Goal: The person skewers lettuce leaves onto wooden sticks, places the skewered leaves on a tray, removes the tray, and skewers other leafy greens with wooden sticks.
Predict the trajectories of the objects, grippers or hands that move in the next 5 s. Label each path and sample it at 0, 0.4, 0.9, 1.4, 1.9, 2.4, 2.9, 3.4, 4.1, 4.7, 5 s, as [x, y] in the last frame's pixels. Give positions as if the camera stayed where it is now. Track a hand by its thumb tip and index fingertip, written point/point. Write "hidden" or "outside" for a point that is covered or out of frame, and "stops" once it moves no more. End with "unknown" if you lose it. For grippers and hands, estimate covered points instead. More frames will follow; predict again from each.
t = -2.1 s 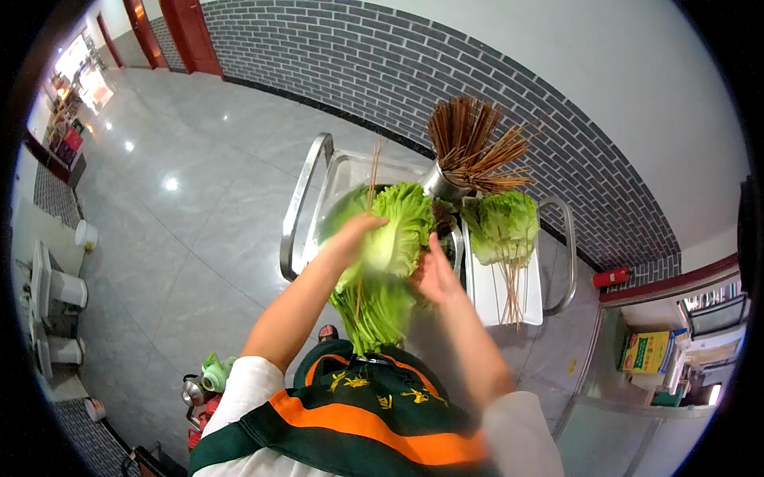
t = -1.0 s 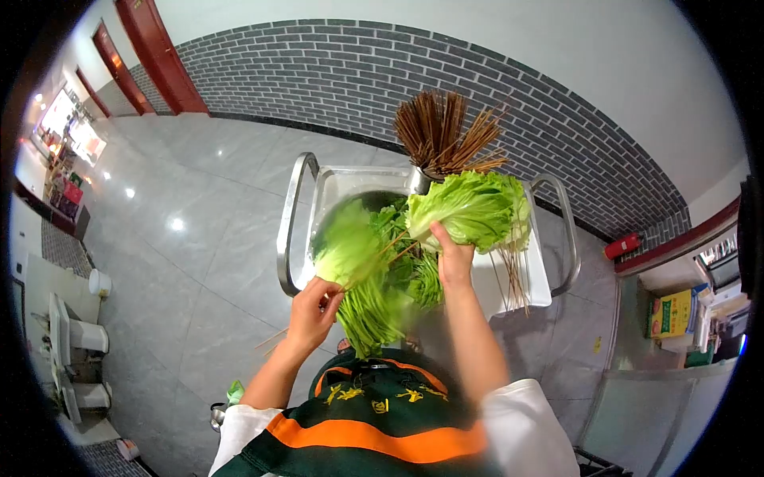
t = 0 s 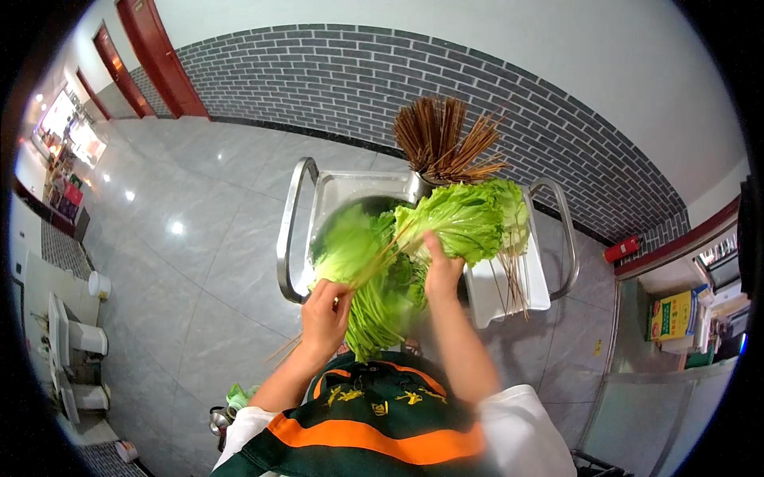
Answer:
bunch of green lettuce leaves: [451, 224] [439, 227] [428, 233] [434, 225] [511, 231] [524, 187] [501, 211] stops
thin wooden skewer: [346, 286] [356, 286] [357, 284] [396, 253] [489, 259] [528, 237] [515, 260] hidden hidden hidden hidden
thin wooden skewer: [339, 295] [346, 293] [343, 295] [383, 273] [367, 263] [349, 251] [327, 238] hidden hidden hidden hidden
bunch of green lettuce leaves: hidden hidden hidden hidden hidden hidden hidden hidden hidden [396, 249] [409, 259]
left hand: [350, 294]/[345, 292] [351, 296]/[348, 294] [348, 293]/[346, 292] [387, 275]/[385, 273] [487, 275]/[486, 269] [444, 257]/[446, 253] [348, 254]/[351, 245] [282, 282]/[283, 274] [319, 258]/[314, 252] [331, 272]/[320, 267] [331, 255]/[323, 250]
right hand: [425, 236]/[439, 221] [441, 226]/[436, 221] [431, 228]/[419, 226] [433, 252]/[427, 242] [505, 255]/[499, 253] [536, 207]/[532, 206] [525, 220]/[539, 213] [501, 216]/[501, 205] [456, 229]/[456, 222] [400, 239]/[391, 239] [409, 257]/[410, 253]

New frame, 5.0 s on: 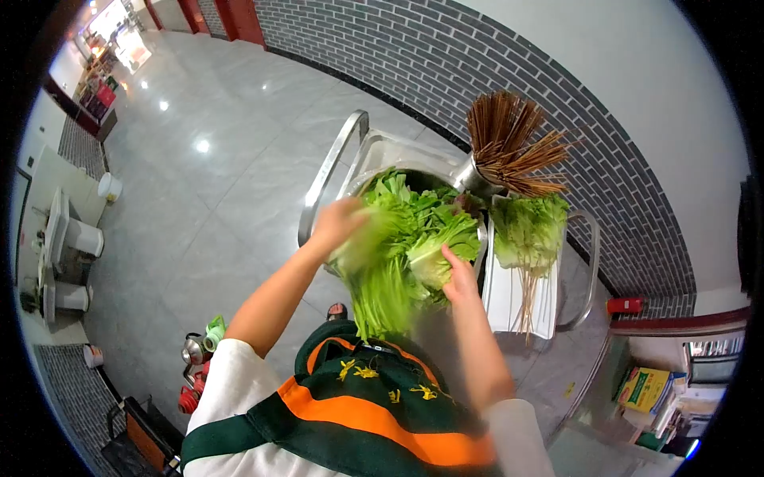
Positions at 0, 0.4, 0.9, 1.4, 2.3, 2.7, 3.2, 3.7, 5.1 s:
thin wooden skewer: hidden hidden hidden hidden [367, 282] [365, 284] [364, 286] [383, 284] [448, 276]
bunch of green lettuce leaves: [442, 248] [435, 243] [439, 247] [437, 250] [516, 239] [518, 242] [503, 244] [497, 237] [497, 248]
left hand: [366, 221]/[359, 213] [403, 247]/[398, 239] [389, 244]/[385, 235] [387, 237]/[388, 226] [377, 287]/[389, 276] [376, 284]/[390, 274] [379, 282]/[391, 271] [390, 284]/[402, 273] [447, 283]/[444, 273]
right hand: [443, 248]/[443, 242] [444, 243]/[427, 234] [478, 244]/[446, 222] [427, 251]/[434, 236] [486, 254]/[498, 234] [481, 256]/[487, 243] [469, 256]/[476, 246] [485, 237]/[493, 223] [493, 249]/[495, 239]

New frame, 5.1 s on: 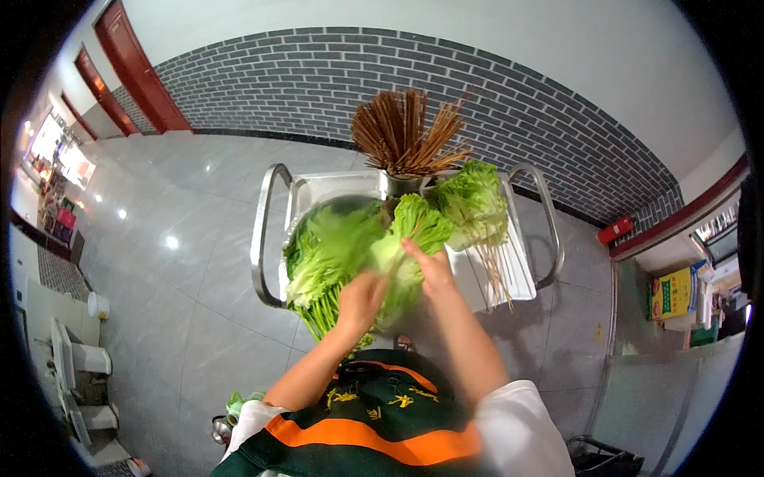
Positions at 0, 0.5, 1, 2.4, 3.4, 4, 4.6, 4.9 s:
thin wooden skewer: [384, 280] [507, 233] [510, 227] hidden hidden hidden hidden hidden
bunch of green lettuce leaves: [412, 236] [493, 175] [484, 184] [481, 192] [478, 201] stops
thin wooden skewer: hidden hidden hidden hidden hidden [497, 149] [375, 211] [317, 243]
left hand: [385, 286]/[380, 279] [357, 286]/[350, 270] [408, 249]/[407, 236] [476, 198]/[473, 191] [438, 271]/[436, 268] [464, 232]/[462, 201] [258, 262]/[267, 269] [273, 280]/[281, 290]
right hand: [407, 239]/[414, 229] [500, 168]/[495, 165] [495, 172]/[489, 173] [488, 201]/[484, 185] [482, 192]/[482, 174] [571, 141]/[557, 134] [309, 248]/[308, 240] [317, 268]/[308, 261]

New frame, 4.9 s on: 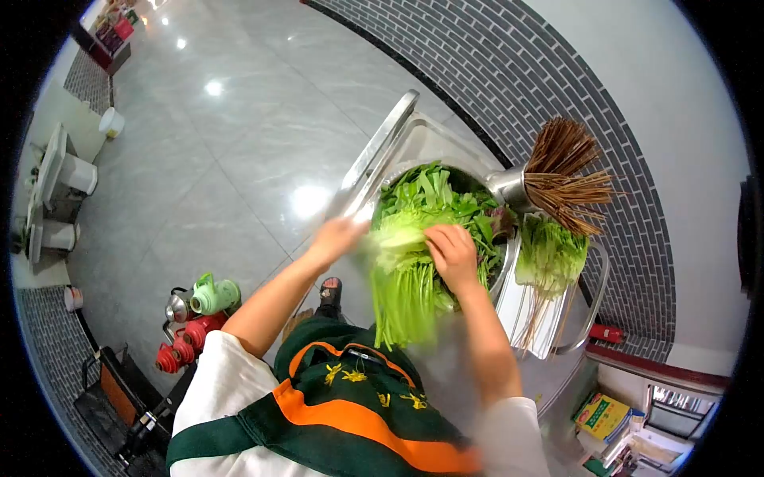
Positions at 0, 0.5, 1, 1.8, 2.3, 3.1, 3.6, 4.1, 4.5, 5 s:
thin wooden skewer: [478, 243] [353, 223] [364, 167] hidden hidden [383, 293] [388, 295] [417, 264] [419, 267] [421, 269]
bunch of green lettuce leaves: [406, 236] [399, 208] [431, 209] [426, 247] [423, 260] [441, 270] [415, 266] [441, 259] [456, 255] [457, 253]
left hand: [364, 222]/[361, 234] [408, 209]/[404, 205] [387, 189]/[385, 181] [434, 249]/[433, 242] [412, 279]/[413, 274] [412, 286]/[412, 266] [419, 283]/[415, 273] [435, 304]/[430, 270] [434, 318]/[430, 281] [436, 318]/[431, 283]
right hand: [428, 245]/[426, 233] [436, 250]/[439, 240] [459, 235]/[460, 225] [460, 263]/[456, 247] [443, 284]/[431, 272] [495, 299]/[493, 287] [431, 286]/[433, 283] [450, 294]/[431, 283] [440, 314]/[443, 297] [440, 313]/[446, 294]

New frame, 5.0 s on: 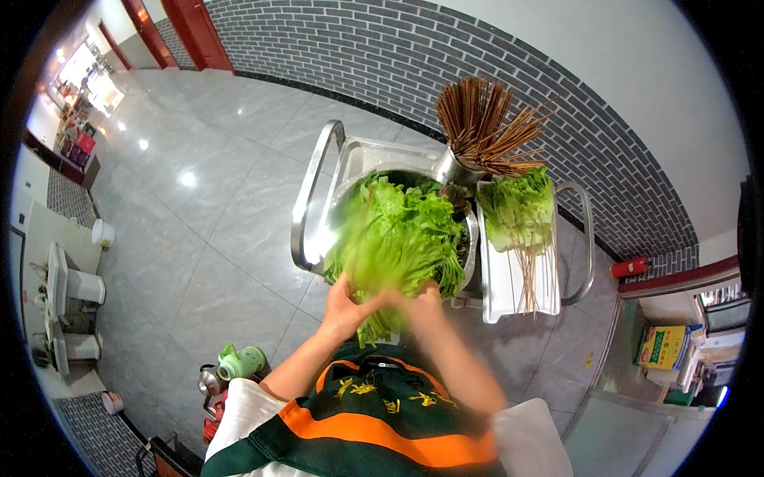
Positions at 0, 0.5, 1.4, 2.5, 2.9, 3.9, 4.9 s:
thin wooden skewer: [356, 259] [456, 257] [504, 292] [482, 224] [398, 263] [387, 266] [413, 265]
bunch of green lettuce leaves: [400, 238] [414, 245] [465, 257] [553, 250] [515, 204] stops
left hand: [387, 298]/[372, 269] [403, 256]/[416, 234] [450, 266]/[462, 254] [475, 238]/[472, 231] [408, 263]/[418, 250] [399, 265]/[405, 251] [420, 269]/[430, 250]
right hand: [384, 291]/[388, 274] [410, 292]/[417, 273] [453, 297]/[462, 280] [535, 265]/[533, 254] [497, 214]/[496, 205] [486, 209]/[493, 202] [501, 204]/[500, 198]

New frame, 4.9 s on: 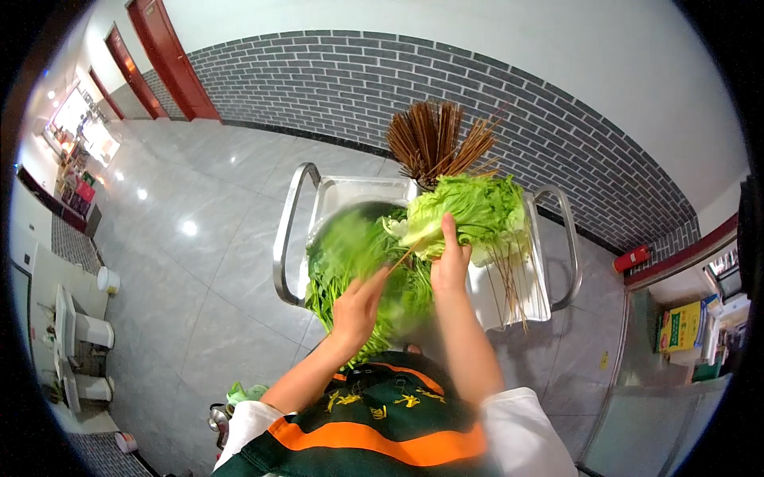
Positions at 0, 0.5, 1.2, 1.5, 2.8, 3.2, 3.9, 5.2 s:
thin wooden skewer: [370, 287] [361, 279] [401, 256] [493, 269] [514, 261] hidden hidden hidden
bunch of green lettuce leaves: [460, 215] [430, 211] [444, 205] [509, 203] [516, 207] [525, 205] [525, 205] [473, 436]
white rectangular tray: [504, 260] [504, 260] [504, 260] [504, 260] [504, 260] [509, 254] [495, 259] [421, 446]
left hand: [378, 290]/[384, 272] [364, 280]/[372, 266] [401, 263]/[404, 259] [498, 271]/[502, 272] [505, 253]/[506, 255] [479, 259]/[471, 249] [463, 286]/[453, 281] [378, 425]/[385, 417]
right hand: [447, 218]/[451, 213] [437, 212]/[426, 206] [439, 235]/[435, 228] [500, 301]/[497, 296] [523, 225]/[523, 210] [532, 228]/[531, 210] [536, 267]/[540, 265] outside

